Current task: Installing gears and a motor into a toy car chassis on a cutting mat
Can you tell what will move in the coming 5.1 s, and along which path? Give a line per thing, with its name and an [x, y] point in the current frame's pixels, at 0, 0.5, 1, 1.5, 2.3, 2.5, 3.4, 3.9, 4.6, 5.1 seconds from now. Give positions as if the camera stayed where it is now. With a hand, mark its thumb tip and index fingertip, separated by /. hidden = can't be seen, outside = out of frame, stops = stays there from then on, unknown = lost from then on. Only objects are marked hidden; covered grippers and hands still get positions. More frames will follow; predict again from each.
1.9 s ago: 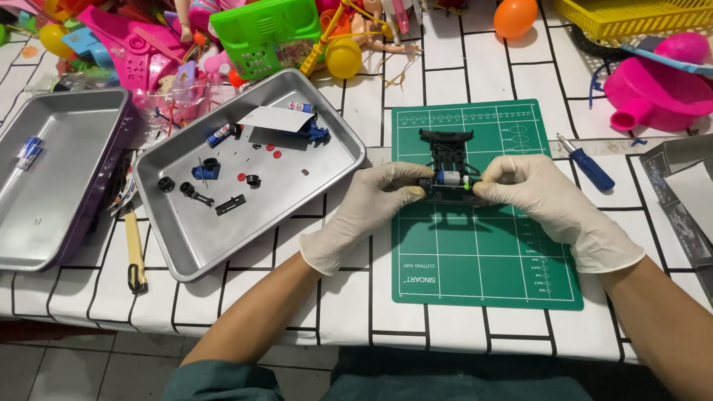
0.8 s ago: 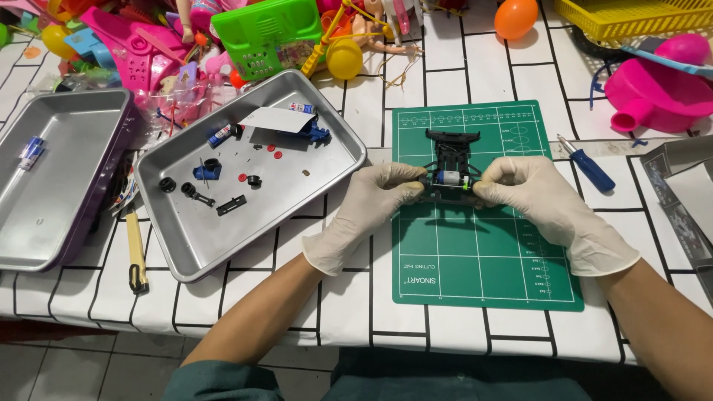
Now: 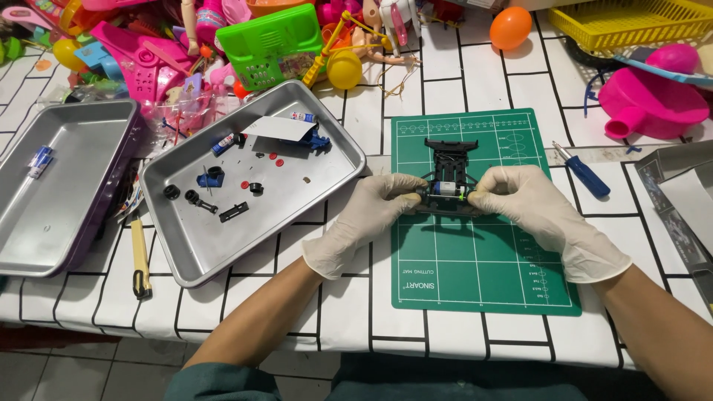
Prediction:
black toy car chassis with motor: [449, 178] [443, 176] [445, 175] [447, 176] [448, 177] [448, 177] [437, 188] [441, 196] stops
left hand: [420, 202]/[427, 184] [428, 205]/[425, 183] [430, 202]/[427, 179] [429, 205]/[428, 181] [428, 204]/[429, 183] [430, 206]/[430, 184] [430, 230]/[431, 211] [435, 239]/[435, 220] stops

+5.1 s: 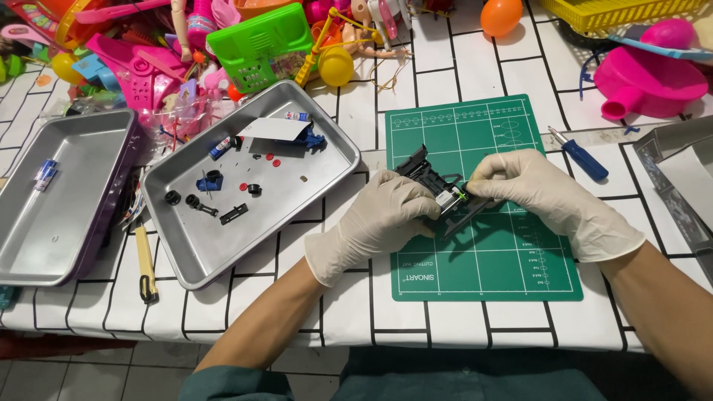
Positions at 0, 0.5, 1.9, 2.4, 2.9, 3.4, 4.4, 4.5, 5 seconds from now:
left hand: [437, 230]/[433, 215] [430, 211]/[431, 192] [424, 226]/[423, 203] [424, 227]/[438, 187] [423, 229]/[444, 196] [423, 226]/[444, 197] [431, 223]/[436, 200] [429, 215]/[427, 200] [345, 150]/[336, 152]
right hand: [466, 190]/[470, 192] [471, 179]/[473, 183] [468, 191]/[469, 192] [468, 193]/[469, 195] [470, 198]/[474, 202] [474, 199]/[473, 203] [472, 190]/[466, 178] [473, 191]/[467, 182] [475, 193]/[470, 185]

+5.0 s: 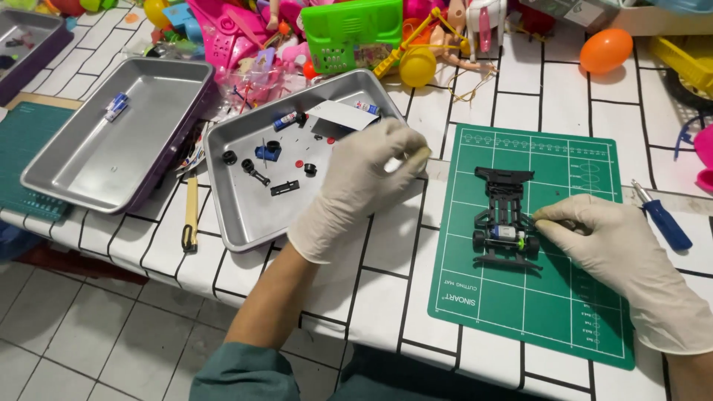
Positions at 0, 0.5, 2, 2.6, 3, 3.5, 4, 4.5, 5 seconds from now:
flat black plastic clip: [284, 188] [285, 188] [520, 208] [527, 217] [528, 216] [518, 197] [510, 180] [510, 186] [507, 187]
left hand: [427, 153]/[418, 153] [278, 204]/[282, 178] [504, 205]/[538, 171] [524, 219]/[539, 183] [522, 223]/[528, 200] [528, 217]/[525, 187] [476, 167]/[494, 147] [491, 212]/[501, 171] [487, 208]/[494, 176]
right hand: [539, 228]/[536, 218] [546, 222]/[542, 211] [539, 221]/[551, 180] [535, 226]/[552, 189] [535, 224]/[549, 195] [517, 215]/[529, 200] [526, 182]/[525, 170] [519, 189]/[518, 181] [518, 190]/[517, 181]

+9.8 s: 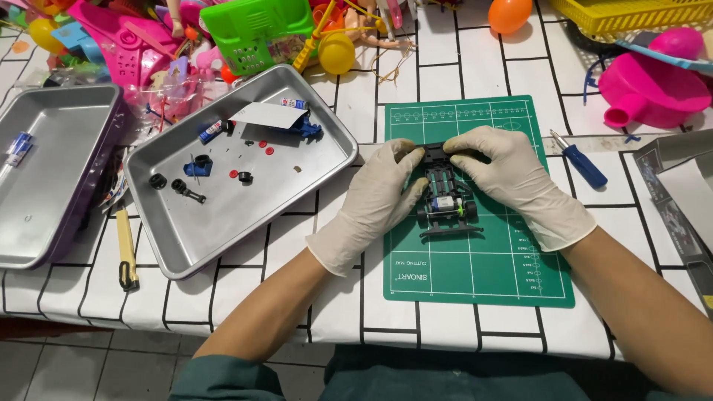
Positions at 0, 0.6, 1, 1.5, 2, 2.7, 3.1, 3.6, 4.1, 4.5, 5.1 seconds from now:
black toy car chassis with motor: [442, 190] [445, 192] [446, 187] [443, 191] [441, 195] [440, 196] [442, 197] [440, 193] [440, 196] [439, 201] [438, 206]
left hand: [423, 182]/[422, 149] [424, 176]/[419, 153] [419, 150]/[410, 142] [439, 158]/[429, 162] [433, 162]/[425, 166] [433, 161]/[426, 164] [436, 163]/[428, 165] [429, 160]/[421, 167] [437, 156]/[429, 166] [437, 160]/[427, 169] [435, 162]/[427, 172]
right hand: [452, 157]/[446, 147] [457, 160]/[448, 147] [461, 157]/[457, 137] [454, 161]/[454, 142] [451, 166]/[451, 148] [447, 168]/[449, 152] [447, 169]/[449, 154] [454, 154]/[465, 138] [446, 158]/[463, 145] [442, 176]/[445, 160] [439, 165]/[441, 163]

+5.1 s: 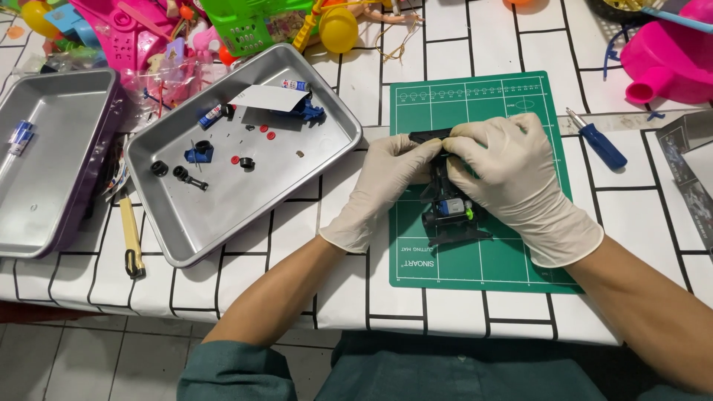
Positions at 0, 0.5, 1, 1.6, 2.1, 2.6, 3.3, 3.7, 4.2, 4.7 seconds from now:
left hand: [444, 145]/[435, 155] [440, 139]/[425, 157] [437, 136]/[419, 157] [438, 126]/[433, 149] [441, 140]/[435, 144] [443, 141]/[437, 140] [441, 144]/[437, 139] [443, 139]/[437, 139] [438, 141]/[434, 140] [444, 166]/[439, 142]
right hand: [449, 148]/[450, 145] [482, 137]/[467, 131] [491, 129]/[478, 122] [465, 145]/[461, 134] [468, 142]/[463, 133] [469, 143]/[464, 133] [470, 143]/[464, 133] [470, 143]/[467, 134] [470, 143]/[467, 134] [451, 152]/[448, 136]

